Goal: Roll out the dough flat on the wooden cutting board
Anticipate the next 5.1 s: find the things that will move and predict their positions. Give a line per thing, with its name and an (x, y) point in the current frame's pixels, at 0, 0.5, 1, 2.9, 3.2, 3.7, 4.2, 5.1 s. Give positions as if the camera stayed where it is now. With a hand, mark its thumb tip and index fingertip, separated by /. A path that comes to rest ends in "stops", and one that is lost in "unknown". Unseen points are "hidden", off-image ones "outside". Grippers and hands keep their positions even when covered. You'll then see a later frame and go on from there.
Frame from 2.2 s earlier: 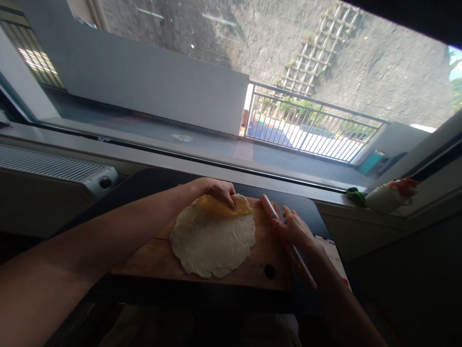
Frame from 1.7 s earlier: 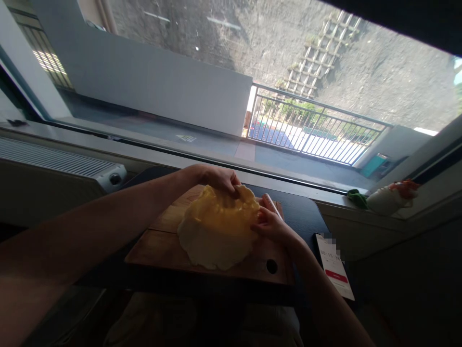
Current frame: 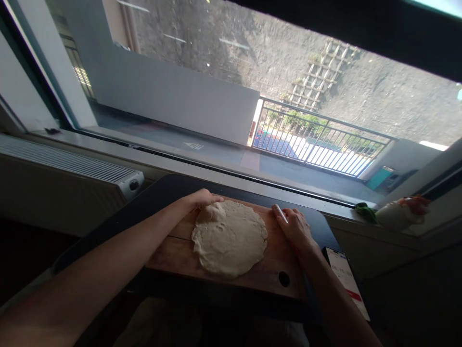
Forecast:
wooden rolling pin: (297, 243) (294, 250) (292, 253) (297, 225) (301, 234) (299, 231) stops
left hand: (224, 203)/(216, 208) (230, 222)/(231, 212) (226, 231)/(220, 215) unknown
right hand: (278, 217)/(279, 215) (272, 237)/(270, 236) (263, 229)/(266, 217) (264, 211)/(264, 212) (263, 221)/(266, 213) (266, 215)/(269, 210) (264, 217)/(268, 210) (260, 226)/(264, 213)

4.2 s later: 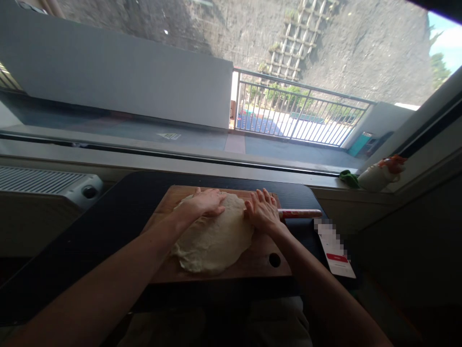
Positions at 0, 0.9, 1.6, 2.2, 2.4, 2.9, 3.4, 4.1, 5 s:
wooden rolling pin: (283, 214) (284, 217) (272, 216) (269, 213) (267, 204) (266, 201) (267, 201) (264, 225) (273, 219)
left hand: (226, 209)/(228, 199) (226, 209)/(228, 198) (214, 205)/(214, 191) (201, 221)/(199, 215) (199, 224)/(200, 214) (198, 224)/(200, 213) (198, 224)/(200, 213) (198, 224)/(201, 213) (182, 203)/(176, 208)
right hand: (248, 203)/(253, 195) (245, 214)/(249, 199) (246, 198)/(249, 206) (232, 201)/(235, 194) (234, 182)/(238, 180) (235, 180)/(239, 177) (237, 178)/(240, 178) (226, 234)/(230, 213) (236, 204)/(245, 195)

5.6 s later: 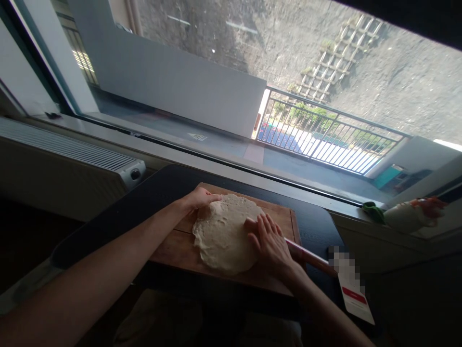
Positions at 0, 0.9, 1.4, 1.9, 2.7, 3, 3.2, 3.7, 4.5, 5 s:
flat round sheet of dough: (229, 232) (228, 232) (228, 231) (230, 234) (232, 215) (231, 216) (232, 217) (232, 220) (238, 237) (234, 235)
wooden rolling pin: (289, 247) (288, 244) (289, 249) (291, 235) (290, 227) (289, 226) (288, 228) (290, 229) (292, 245) (289, 252)
left hand: (225, 199)/(217, 203) (223, 205)/(220, 205) (225, 201)/(221, 201) (242, 203)/(235, 202) (220, 198)/(217, 197) (216, 198)/(206, 200) (214, 208)/(205, 207) (227, 246)/(233, 229) (234, 219)/(231, 218) (222, 210)/(215, 208)
right hand: (251, 233)/(258, 215) (252, 227)/(256, 211) (251, 230)/(256, 212) (271, 221)/(272, 215) (278, 222)/(280, 224) (277, 220)/(279, 222) (277, 221)/(279, 225) (278, 222)/(280, 225) (272, 234)/(273, 234) (265, 225)/(267, 212)

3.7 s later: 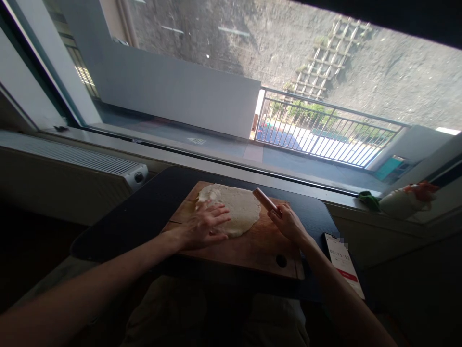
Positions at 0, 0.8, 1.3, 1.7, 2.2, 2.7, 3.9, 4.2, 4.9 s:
flat round sheet of dough: (228, 211) (234, 227) stops
wooden rolling pin: (282, 218) (285, 232) (281, 237) (285, 226) (290, 233) (288, 237) (283, 252) (284, 244) (284, 244)
left hand: (223, 234)/(229, 220) (230, 211)/(227, 210) (219, 203)/(212, 203) unknown
right hand: (271, 212)/(274, 214) (266, 223)/(267, 223) (258, 214)/(260, 203) (278, 227)/(274, 217) (279, 227)/(279, 214) (280, 230)/(279, 218) (277, 240)/(279, 226) (278, 234)/(277, 219) (278, 237)/(277, 219)

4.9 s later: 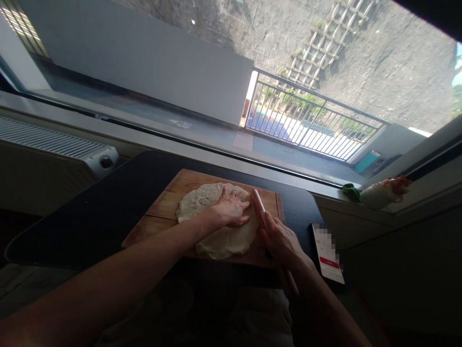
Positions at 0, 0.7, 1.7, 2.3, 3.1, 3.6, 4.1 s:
wooden rolling pin: (273, 239) (280, 274) (282, 275) (275, 212) (255, 187) (253, 189) (262, 193)
left hand: (249, 219)/(249, 206) (249, 219)/(253, 207) (251, 220)/(254, 208) (216, 198)/(216, 194) (198, 192)/(202, 186) stops
right hand: (267, 232)/(267, 214) (265, 261)/(270, 239) (276, 264)/(276, 242) (272, 212)/(267, 203) (244, 187)/(240, 187) (244, 187)/(239, 189) (250, 190)/(247, 192)

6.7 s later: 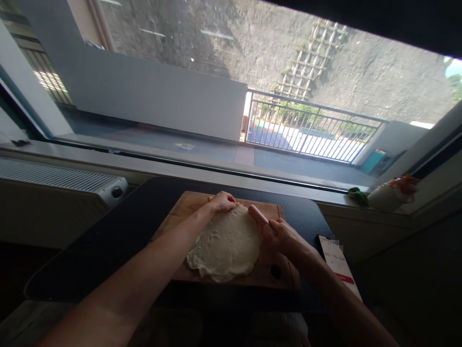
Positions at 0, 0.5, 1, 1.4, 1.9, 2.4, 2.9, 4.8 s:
wooden rolling pin: (278, 239) (289, 255) (289, 269) (293, 259) (289, 271) (274, 272) (250, 261) hidden
left hand: (238, 206)/(235, 207) (254, 218)/(255, 220) (250, 221)/(254, 221) (251, 224)/(256, 223) (227, 251)/(235, 232) (218, 236)/(224, 228) (201, 227)/(207, 222) (181, 241)/(188, 233)
right hand: (268, 227)/(269, 229) (279, 241)/(277, 240) (281, 256)/(278, 250) (284, 253)/(278, 247) (282, 277)/(264, 265) (268, 279)/(250, 271) (242, 271)/(226, 263) unknown

